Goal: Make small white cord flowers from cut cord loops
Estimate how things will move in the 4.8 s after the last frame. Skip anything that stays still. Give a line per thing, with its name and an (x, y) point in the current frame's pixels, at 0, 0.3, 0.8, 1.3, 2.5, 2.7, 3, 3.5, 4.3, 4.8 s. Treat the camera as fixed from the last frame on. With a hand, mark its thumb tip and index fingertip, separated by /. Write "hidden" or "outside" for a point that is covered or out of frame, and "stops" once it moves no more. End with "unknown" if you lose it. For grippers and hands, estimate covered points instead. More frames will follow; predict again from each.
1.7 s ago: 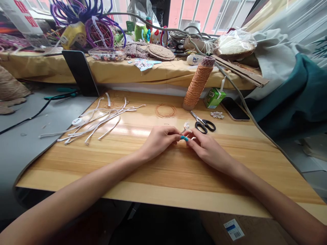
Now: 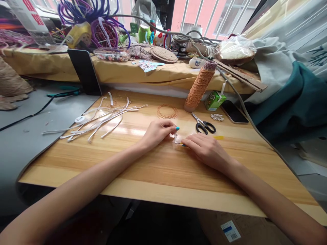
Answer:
yellow tweezers: (205, 140) (200, 141) (200, 141) (200, 138) (201, 138) (201, 137) (200, 136) (201, 134) (190, 137) (190, 137)
right hand: (187, 144)/(182, 145) (186, 139)/(184, 141) (186, 142)/(181, 140) (186, 141)/(183, 137) (187, 137)/(184, 136) (186, 137)/(185, 132) (188, 137)/(185, 134) (186, 137)/(186, 133) (187, 137)/(187, 143) (186, 139)/(184, 137)

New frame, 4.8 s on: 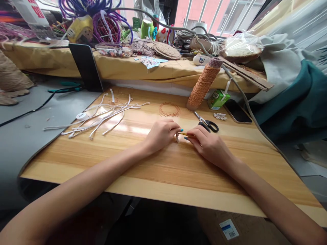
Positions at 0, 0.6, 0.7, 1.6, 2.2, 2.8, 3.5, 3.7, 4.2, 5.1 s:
small white cord flower: (177, 137) (177, 135) (176, 133) (189, 134) (189, 135) (189, 138) (188, 134) (188, 136) (186, 131) (187, 133)
yellow tweezers: (193, 135) (204, 133) (205, 132) (200, 132) (199, 131) (197, 134) (199, 133) (200, 132) (200, 131) (199, 136)
left hand: (179, 128)/(180, 132) (179, 126)/(180, 131) (178, 124)/(179, 129) (186, 130)/(188, 130) (186, 130)/(187, 130) (183, 135)/(181, 137) (183, 126)/(183, 127) (185, 132)/(188, 133) (185, 128)/(185, 129) (185, 132)/(184, 132)
right hand: (188, 138)/(187, 136) (190, 134)/(189, 131) (192, 133)/(190, 130) (190, 133)/(187, 137) (191, 132)/(190, 140) (191, 135)/(190, 142) (191, 135)/(191, 141) (192, 135)/(190, 140) (191, 133)/(187, 130) (191, 137)/(188, 142)

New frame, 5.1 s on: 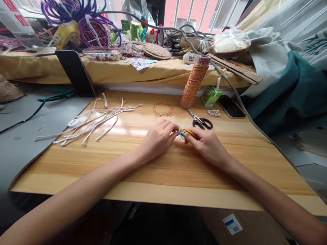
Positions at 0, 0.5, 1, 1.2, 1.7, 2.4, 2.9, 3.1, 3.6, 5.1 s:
yellow tweezers: (192, 134) (189, 136) (187, 137) (186, 138) (192, 132) (192, 133) (194, 130) (193, 131) (197, 129) (189, 138)
left hand: (178, 132)/(177, 131) (177, 132)/(175, 134) (179, 134)/(176, 136) (178, 134)/(176, 137) (179, 137)/(179, 136) (174, 137)/(178, 139) (178, 137)/(174, 139) (177, 139)/(175, 141) (175, 135)/(175, 133) (178, 138)/(172, 137)
right hand: (184, 136)/(183, 141) (186, 137)/(181, 131) (188, 136)/(182, 133) (185, 138)/(183, 134) (185, 134)/(185, 137) (185, 135)/(192, 143) (185, 131)/(190, 138) (184, 133)/(189, 140) (187, 129)/(185, 131) (183, 140)/(181, 140)

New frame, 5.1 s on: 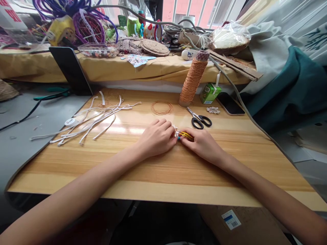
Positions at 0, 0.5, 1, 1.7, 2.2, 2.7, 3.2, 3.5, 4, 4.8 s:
small white cord flower: (177, 134) (180, 133) (177, 142) (179, 136) (178, 134) (178, 132) (178, 133) (178, 135) (179, 137) (177, 142)
yellow tweezers: (188, 135) (195, 130) (190, 137) (192, 134) (190, 135) (189, 135) (192, 134) (195, 131) (207, 141) (199, 141)
left hand: (177, 136)/(171, 135) (174, 133)/(171, 136) (173, 136)/(179, 134) (177, 139)/(173, 138) (178, 138)/(173, 136) (173, 135)/(171, 136) (174, 132)/(172, 126) (175, 136)/(177, 133) (175, 131)/(178, 125) (176, 139)/(177, 139)
right hand: (181, 138)/(179, 138) (185, 132)/(185, 132) (180, 142)/(185, 144) (183, 138)/(187, 141) (183, 138)/(183, 141) (185, 137)/(182, 136) (185, 136)/(181, 133) (187, 132)/(182, 127) (200, 120)/(190, 116) (194, 129)/(192, 128)

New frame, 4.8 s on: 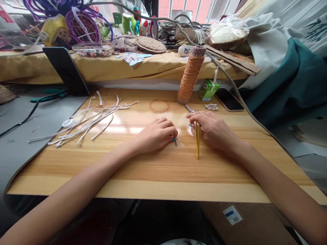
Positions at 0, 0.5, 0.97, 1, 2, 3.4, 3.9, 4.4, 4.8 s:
yellow tweezers: (198, 138) (211, 126) (208, 127) (207, 127) (208, 131) (209, 136) (208, 133) (206, 131) (205, 130)
right hand: (192, 126)/(190, 126) (183, 133)/(186, 135) (182, 130)/(184, 135) (181, 130)/(184, 134) (182, 133)/(182, 133) (183, 135)/(182, 134) (182, 133)/(181, 132) (182, 129)/(181, 129) (182, 131)/(181, 129)

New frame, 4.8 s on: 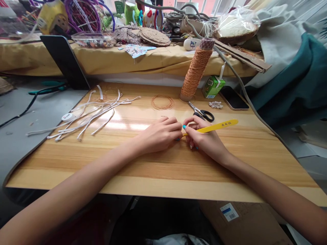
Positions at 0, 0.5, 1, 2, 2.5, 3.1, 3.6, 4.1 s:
small white cord flower: hidden hidden hidden (176, 121) (177, 125) (179, 131) stops
yellow tweezers: (211, 128) (211, 129) (211, 137) (211, 134) (214, 137) (210, 137) (207, 142) (208, 140)
left hand: (178, 137)/(178, 138) (179, 135)/(179, 136) (178, 136)/(179, 138) (176, 123)/(175, 121) (177, 124)/(177, 125) (175, 126)/(177, 129) stops
right hand: (185, 128)/(184, 127) (185, 129)/(183, 127) (185, 130)/(182, 127) (184, 128)/(188, 123) (186, 129)/(190, 127) (184, 129)/(186, 130) (185, 130)/(187, 134) (185, 130)/(188, 135)

